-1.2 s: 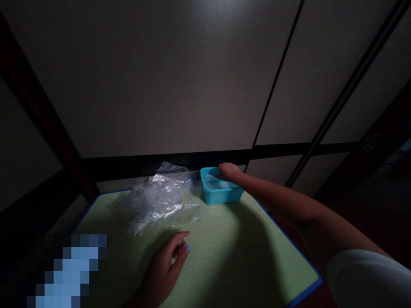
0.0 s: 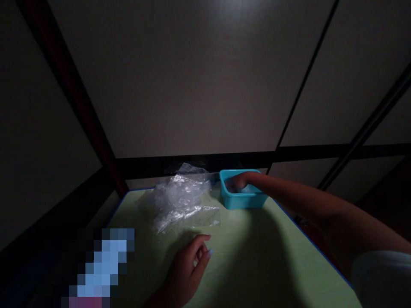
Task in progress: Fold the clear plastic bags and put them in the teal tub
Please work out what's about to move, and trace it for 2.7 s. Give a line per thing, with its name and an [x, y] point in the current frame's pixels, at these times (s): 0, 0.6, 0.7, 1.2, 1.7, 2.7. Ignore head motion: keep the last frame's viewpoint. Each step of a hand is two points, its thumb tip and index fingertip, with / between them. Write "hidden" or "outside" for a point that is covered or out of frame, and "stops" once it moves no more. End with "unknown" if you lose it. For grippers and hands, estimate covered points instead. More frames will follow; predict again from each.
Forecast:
right hand: [226, 195]/[226, 193] [232, 181]/[224, 181] [233, 181]/[225, 180] [237, 201]/[229, 197] unknown

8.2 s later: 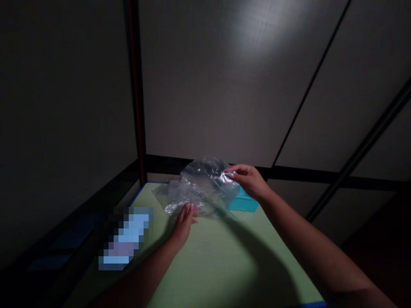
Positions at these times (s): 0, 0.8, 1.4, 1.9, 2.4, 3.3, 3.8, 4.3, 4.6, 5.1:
loose clear plastic bag: [209, 181] [213, 222] [210, 244] [212, 242] [211, 234] [222, 225] [214, 220] [220, 233] [222, 249] [225, 253]
left hand: [194, 204]/[197, 206] [199, 206]/[198, 201] [201, 215]/[208, 209] [199, 212]/[205, 206] [198, 209]/[200, 203] [200, 209]/[202, 199] [195, 206]/[195, 203] [216, 229]/[231, 245] [207, 257]/outside [223, 260]/[222, 234]
right hand: [229, 176]/[225, 173] [226, 216]/[222, 206] [231, 216]/[226, 219] [232, 216]/[225, 217] [234, 211]/[236, 214] [243, 203]/[239, 208] [233, 211]/[232, 215] [242, 223]/[243, 221] [245, 232]/[247, 231] [237, 228]/[237, 227]

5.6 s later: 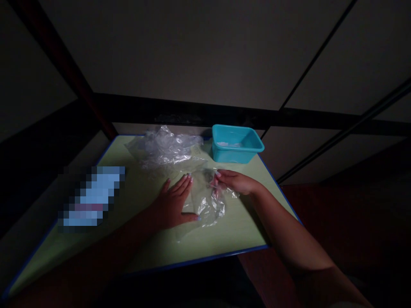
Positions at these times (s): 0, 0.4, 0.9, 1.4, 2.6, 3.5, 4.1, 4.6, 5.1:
loose clear plastic bag: [203, 202] [202, 197] [209, 202] [212, 215] [217, 218] [216, 217] [204, 198] [202, 192] [200, 195]
left hand: [198, 217]/[193, 182] [193, 220]/[192, 181] [202, 231]/[202, 191] [204, 251]/[203, 195] [200, 246]/[206, 197] [202, 247]/[206, 198] [203, 219]/[200, 183] [199, 202]/[193, 176] [195, 198]/[191, 176]
right hand: [215, 175]/[215, 184] [225, 180]/[224, 179] [224, 172]/[224, 170] [210, 190]/[204, 174] [209, 180]/[210, 176] [213, 171]/[215, 174] [220, 168]/[220, 169] [215, 239]/[206, 221] [209, 238]/[203, 218]

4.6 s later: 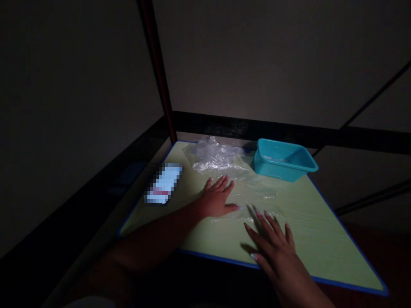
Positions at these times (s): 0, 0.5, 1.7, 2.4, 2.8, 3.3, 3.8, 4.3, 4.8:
loose clear plastic bag: [244, 199] [242, 202] [243, 198] [242, 207] [245, 206] [244, 212] [247, 212] [246, 210] [246, 208]
right hand: [255, 249]/[246, 228] [249, 245]/[244, 225] [283, 232]/[283, 211] [239, 223]/[243, 199] [273, 235]/[275, 212] [236, 219]/[239, 196] [276, 225]/[280, 203] [255, 257]/[254, 223] [254, 235]/[258, 207]

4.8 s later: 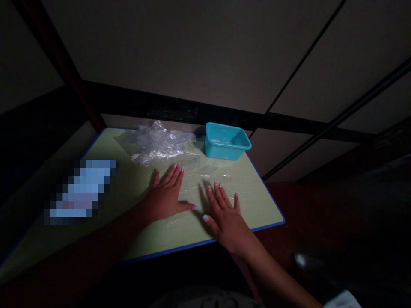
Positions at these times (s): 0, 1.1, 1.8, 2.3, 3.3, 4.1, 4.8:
left hand: [192, 204]/[184, 171] [193, 217]/[183, 176] [193, 210]/[179, 173] [192, 221]/[186, 177] [191, 215]/[187, 175] [186, 223]/[188, 191] [162, 253]/[176, 224]
right hand: [205, 216]/[208, 189] [187, 206]/[180, 180] [193, 186]/[186, 167] [198, 200]/[188, 185] [216, 209]/[210, 187] [210, 202]/[208, 181] [237, 239]/[225, 223]

